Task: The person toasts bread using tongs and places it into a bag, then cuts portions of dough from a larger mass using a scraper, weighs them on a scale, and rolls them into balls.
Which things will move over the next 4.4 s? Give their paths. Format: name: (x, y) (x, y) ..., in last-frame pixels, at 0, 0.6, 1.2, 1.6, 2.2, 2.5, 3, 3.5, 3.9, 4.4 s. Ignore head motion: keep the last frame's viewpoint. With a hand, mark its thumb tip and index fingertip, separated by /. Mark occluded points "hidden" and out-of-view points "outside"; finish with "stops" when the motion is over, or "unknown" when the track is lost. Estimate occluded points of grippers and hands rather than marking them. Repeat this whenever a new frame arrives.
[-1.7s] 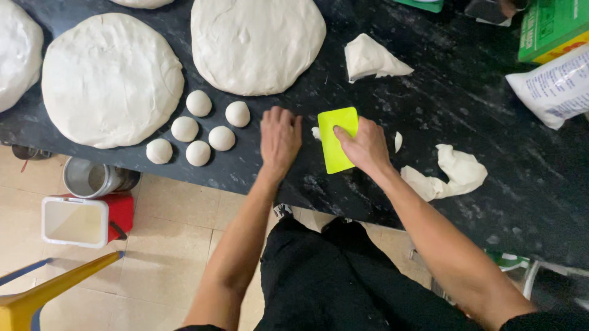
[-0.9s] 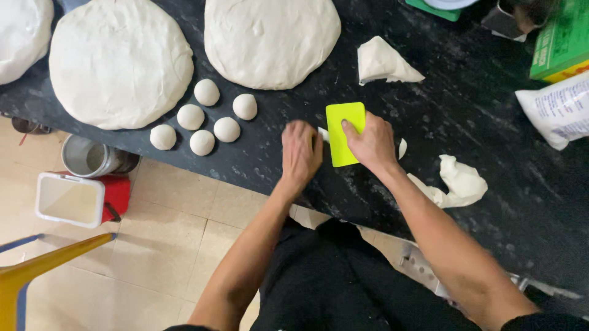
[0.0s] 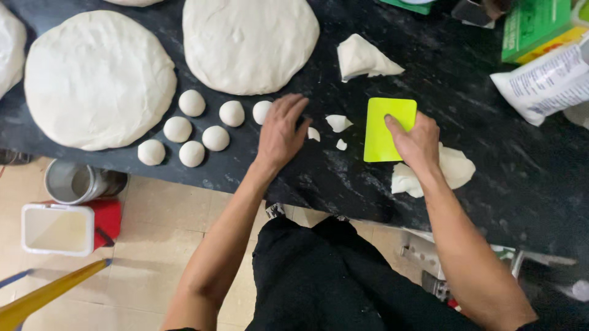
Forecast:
lime green dough scraper: (389, 130) (361, 148) (370, 146) (390, 140) (388, 129) (386, 131) (383, 129) (422, 128) (516, 132) (439, 128)
small dough ball: (263, 112) (318, 87) stops
small dough ball: hidden (319, 133) (255, 129) (280, 167) hidden hidden hidden (300, 130) (289, 124) (289, 124)
left hand: (308, 120)/(304, 97) (334, 151)/(341, 124) (276, 138)/(272, 119) (289, 161)/(279, 150) (314, 126)/(306, 127) (288, 115)/(279, 118) (320, 148)/(309, 146) (290, 122)/(269, 103) (391, 146)/(396, 122) (431, 159)/(442, 141)
right hand: (388, 117)/(394, 113) (361, 136)/(370, 132) (367, 134)/(374, 128) (387, 128)/(394, 125) (382, 117)/(385, 112) (380, 118)/(383, 112) (376, 117)/(378, 113) (419, 117)/(419, 113) (513, 123)/(520, 116) (441, 136)/(442, 126)

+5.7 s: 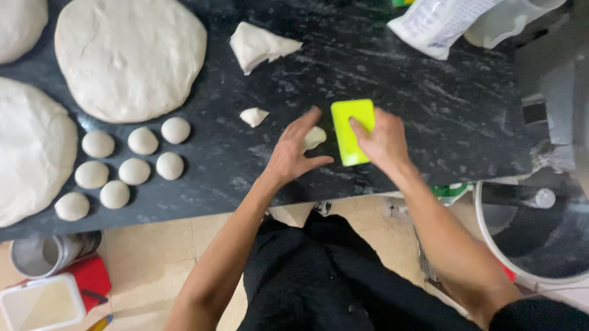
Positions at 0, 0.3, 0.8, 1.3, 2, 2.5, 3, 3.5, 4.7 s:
lime green dough scraper: (354, 131) (335, 135) (336, 119) (337, 118) (331, 123) (335, 117) (357, 106) (364, 98) (336, 110)
small dough ball: (313, 138) (304, 147) (291, 162) (277, 177) (254, 167) (237, 160) (136, 168) stops
curved strip of dough: (372, 123) (372, 123) (372, 123) (372, 123) (372, 123) (372, 123) (372, 123) (322, 106) (340, 83)
left hand: (326, 157)/(316, 114) (319, 135)/(318, 122) (315, 156)/(312, 144) (290, 169)/(283, 166) (270, 145)/(262, 147) (270, 157)/(248, 139) (153, 163)/(156, 153) (317, 112)/(314, 91) (294, 115)/(291, 104)
right hand: (353, 118)/(361, 116) (332, 123)/(341, 119) (333, 107)/(335, 105) (333, 106)/(340, 102) (323, 114)/(331, 108) (326, 107)/(331, 102) (350, 105)/(354, 93) (362, 93)/(367, 85) (332, 101)/(337, 95)

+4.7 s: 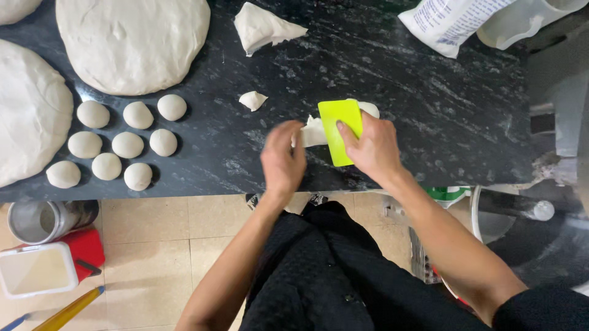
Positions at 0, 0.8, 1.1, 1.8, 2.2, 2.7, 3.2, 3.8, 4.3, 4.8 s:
lime green dough scraper: (341, 131) (333, 113) (326, 119) (322, 123) (301, 111) (314, 142) (320, 123) (369, 118) (349, 137) (337, 123)
small dough ball: (296, 139) hidden hidden (244, 149) (273, 151) (278, 149) (260, 129) (228, 96) stops
small dough ball: hidden hidden hidden hidden hidden hidden hidden hidden (324, 141) (316, 156)
left hand: (300, 132)/(297, 121) (299, 168)/(293, 160) (273, 139)/(261, 135) (255, 140)/(245, 139) (285, 155)/(277, 145) (285, 146)/(273, 145) (274, 130)/(266, 131) (219, 82)/(208, 70) (329, 149)/(324, 124) (324, 140)/(321, 133)
right hand: (338, 123)/(343, 116) (330, 105)/(334, 100) (321, 112)/(327, 107) (315, 118)/(323, 111) (298, 112)/(301, 104) (309, 136)/(315, 130) (313, 118)/(319, 114) (365, 108)/(371, 103) (346, 130)/(354, 125) (332, 116)/(341, 115)

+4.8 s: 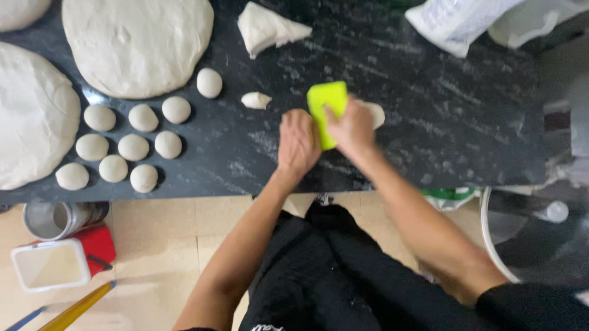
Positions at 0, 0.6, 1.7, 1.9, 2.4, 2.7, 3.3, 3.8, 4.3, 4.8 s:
lime green dough scraper: (329, 114) (352, 111) (334, 100) (328, 108) (328, 105) (331, 102) (288, 13) (272, 30) (302, 70) (316, 112)
small dough ball: (304, 146) (295, 163) (264, 137) (258, 132) (220, 121) (207, 118) stops
thick wedge of dough: (268, 28) (268, 28) (268, 28) (268, 28) (268, 28) (268, 28) (289, 13) (288, 31) (292, 84) (279, 133)
left hand: (315, 130)/(313, 123) (306, 160)/(298, 152) (313, 159)/(307, 156) (271, 122)/(263, 120) (244, 126)/(226, 107) (179, 79)/(181, 71) (290, 40)/(280, 35) (294, 73)/(271, 59) (296, 103)/(282, 92) (258, 144)/(242, 126)
right hand: (324, 107)/(333, 106) (348, 103)/(356, 100) (325, 89)/(332, 85) (322, 99)/(330, 94) (320, 98)/(325, 91) (322, 99)/(329, 89) (297, 12)/(297, 3) (279, 34)/(274, 28) (297, 72)/(300, 64) (308, 104)/(313, 95)

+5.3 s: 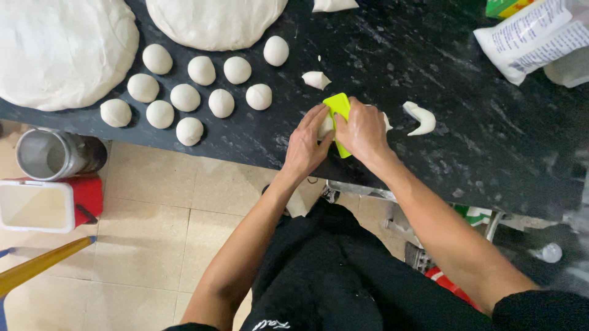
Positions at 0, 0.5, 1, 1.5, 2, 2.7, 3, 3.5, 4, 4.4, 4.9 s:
lime green dough scraper: (340, 124) (355, 109) (358, 114) (357, 110) (393, 69) (409, 82) (406, 84) (403, 86) (404, 79) (377, 44) (347, 18)
small dough ball: (324, 127) (299, 134) (276, 140) (285, 116) outside outside outside outside outside outside outside
small dough portion: (333, 4) (333, 4) (333, 4) (333, 4) (333, 4) (333, 4) (333, 4) (333, 4) (333, 4) (333, 4) outside
left hand: (332, 135)/(326, 108) (309, 166)/(303, 158) (288, 131)/(280, 128) (292, 108)/(286, 109) outside outside outside outside unknown
right hand: (337, 115)/(347, 111) (350, 98)/(355, 92) (354, 101)/(361, 94) (352, 100)/(360, 94) (396, 54)/(404, 53) (417, 68)/(423, 69) (415, 70)/(421, 72) (411, 73)/(416, 75) (408, 65)/(411, 65) (382, 28)/(387, 30) outside

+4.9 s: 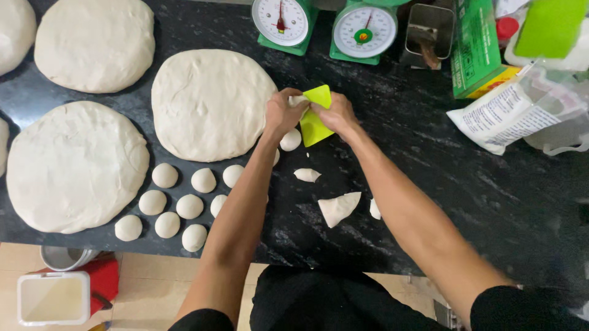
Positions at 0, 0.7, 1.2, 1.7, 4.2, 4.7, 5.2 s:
lime green dough scraper: (317, 116) (411, 184) (418, 200) (423, 198) (391, 205) (388, 196) (410, 213)
small dough portion: (297, 100) hidden hidden (333, 153) hidden (371, 186) (328, 188)
left hand: (309, 101)/(301, 91) (357, 153)/(352, 149) (368, 169)/(360, 165) (350, 148)/(344, 143) unknown
right hand: (318, 101)/(322, 98) (417, 176)/(418, 173) (423, 192)/(426, 191) (428, 191)/(431, 190) (398, 194)/(403, 186) (393, 184)/(398, 179) (418, 204)/(424, 201)

